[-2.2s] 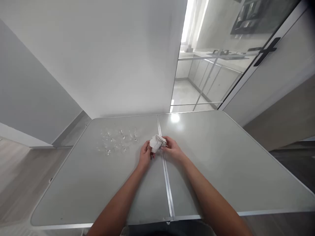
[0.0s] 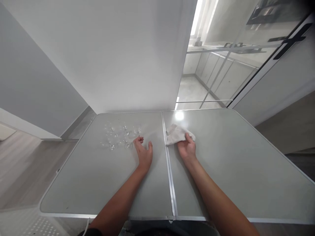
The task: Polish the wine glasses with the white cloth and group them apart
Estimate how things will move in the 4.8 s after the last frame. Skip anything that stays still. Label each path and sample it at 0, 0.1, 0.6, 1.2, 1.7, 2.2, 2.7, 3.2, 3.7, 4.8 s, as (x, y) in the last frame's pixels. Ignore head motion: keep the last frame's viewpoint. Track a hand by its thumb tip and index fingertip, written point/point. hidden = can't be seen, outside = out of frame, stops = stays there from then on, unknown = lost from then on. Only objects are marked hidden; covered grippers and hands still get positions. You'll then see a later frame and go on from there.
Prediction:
white cloth: (177, 135) (176, 134) (175, 134) (175, 134) (175, 136) (172, 137) (170, 138) (167, 138) (167, 138) (165, 140)
clear wine glass: (138, 132) (138, 132) (138, 132) (141, 131) (160, 142) (163, 145) stops
left hand: (149, 141)/(143, 138) (149, 142)/(142, 138) (147, 137)/(134, 132) (145, 135)/(137, 128) (161, 147)/(159, 136) (165, 151)/(163, 140) stops
right hand: (186, 132)/(184, 129) (186, 132)/(184, 129) (182, 132)/(179, 130) (179, 133)/(177, 130) (170, 142)/(167, 137) (172, 143)/(171, 139) (168, 143)/(167, 140) (165, 144)/(165, 140) (167, 143)/(165, 138) (169, 142)/(164, 139)

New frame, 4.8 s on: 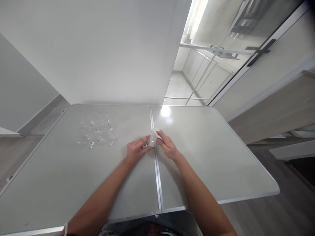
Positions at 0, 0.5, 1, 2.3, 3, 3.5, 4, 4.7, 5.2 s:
white cloth: (154, 137) (155, 135) (156, 135) (174, 128) (155, 133) (161, 135) (159, 136) (159, 137) (161, 137)
left hand: (152, 147)/(149, 137) (153, 148)/(151, 137) (153, 149)/(150, 137) (149, 144)/(145, 133) (149, 143)/(150, 141) (155, 150)/(154, 158) (153, 148)/(148, 157) (152, 151)/(146, 159) (155, 150)/(151, 159)
right hand: (157, 139)/(152, 136) (160, 138)/(155, 136) (160, 139)/(155, 137) (177, 128)/(172, 125) (151, 144)/(153, 138) (159, 139)/(161, 132) (156, 143)/(156, 135) (160, 147)/(156, 137) (159, 143)/(158, 137)

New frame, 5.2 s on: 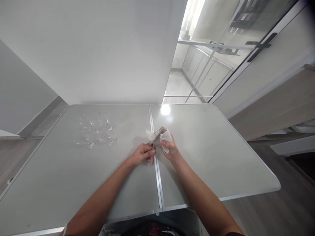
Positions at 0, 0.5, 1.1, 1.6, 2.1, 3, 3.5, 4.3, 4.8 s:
white cloth: (160, 136) (156, 134) (152, 136) (151, 137) (149, 151) (147, 140) (146, 140) (163, 130) (155, 137)
clear wine glass: (155, 141) (149, 136) (145, 134) (146, 134) (144, 140) (138, 136) (137, 137) (137, 133) (136, 143)
left hand: (155, 150)/(150, 159) (151, 145)/(151, 150) (147, 144)/(149, 146) (148, 142)/(146, 146) (146, 145)/(148, 135) (140, 141)/(143, 132) (141, 139)/(141, 132) (139, 137)/(133, 130) (147, 140)/(144, 137)
right hand: (158, 142)/(157, 136) (150, 139)/(154, 133) (149, 140)/(147, 140) (148, 139)/(147, 140) (150, 143)/(147, 147) (147, 145)/(148, 146) (147, 145)/(149, 145) (162, 132)/(163, 130) (149, 139)/(150, 136)

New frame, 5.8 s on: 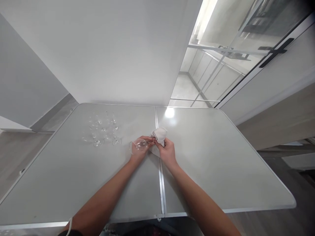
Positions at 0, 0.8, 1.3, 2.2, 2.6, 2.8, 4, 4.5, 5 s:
white cloth: (159, 136) (162, 146) (159, 147) (176, 130) (177, 128) (178, 129) (125, 149) (162, 143) (157, 140)
clear wine glass: (142, 144) (143, 135) (159, 141) (180, 123) (180, 122) (178, 122) (176, 117) stops
clear wine glass: (117, 138) (117, 138) (117, 138) (117, 138) (117, 138) (117, 138) (121, 137) (146, 142) (138, 138)
left hand: (154, 143)/(151, 140) (148, 137)/(146, 131) (156, 145)/(158, 138) (148, 138)/(150, 137) stops
right hand: (155, 140)/(155, 140) (165, 140)/(166, 149) (155, 147)/(153, 145) (174, 122)/(175, 124) (174, 121)/(175, 121) (175, 123)/(177, 122) (120, 142)/(126, 141) (164, 134)/(161, 130) (160, 142)/(159, 129)

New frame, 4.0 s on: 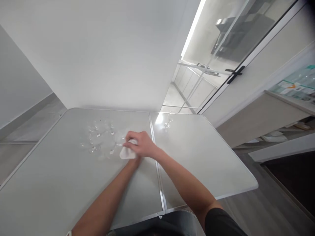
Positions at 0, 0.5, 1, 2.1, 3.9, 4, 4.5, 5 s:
white cloth: (128, 151) (161, 144) (156, 143) (170, 131) (158, 144) stops
clear wine glass: (120, 141) (143, 146) (135, 143) (142, 142) (150, 146) stops
right hand: (124, 144)/(129, 144) (163, 135)/(159, 132) (159, 144)/(156, 132) (170, 131)/(171, 129) (164, 140)/(157, 129) (164, 145)/(155, 135) (165, 141)/(156, 133) unknown

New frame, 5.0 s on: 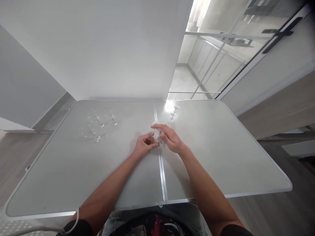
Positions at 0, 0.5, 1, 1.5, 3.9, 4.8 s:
white cloth: (158, 135) (158, 134) (159, 133) (166, 129) (161, 137) (154, 135)
clear wine glass: (155, 138) (155, 137) (156, 137) (151, 132) (159, 136) (158, 125)
left hand: (160, 145)/(157, 140) (160, 145)/(158, 142) (160, 144)/(159, 138) (151, 138)/(156, 131) (157, 142)/(157, 144) (144, 132)/(144, 131)

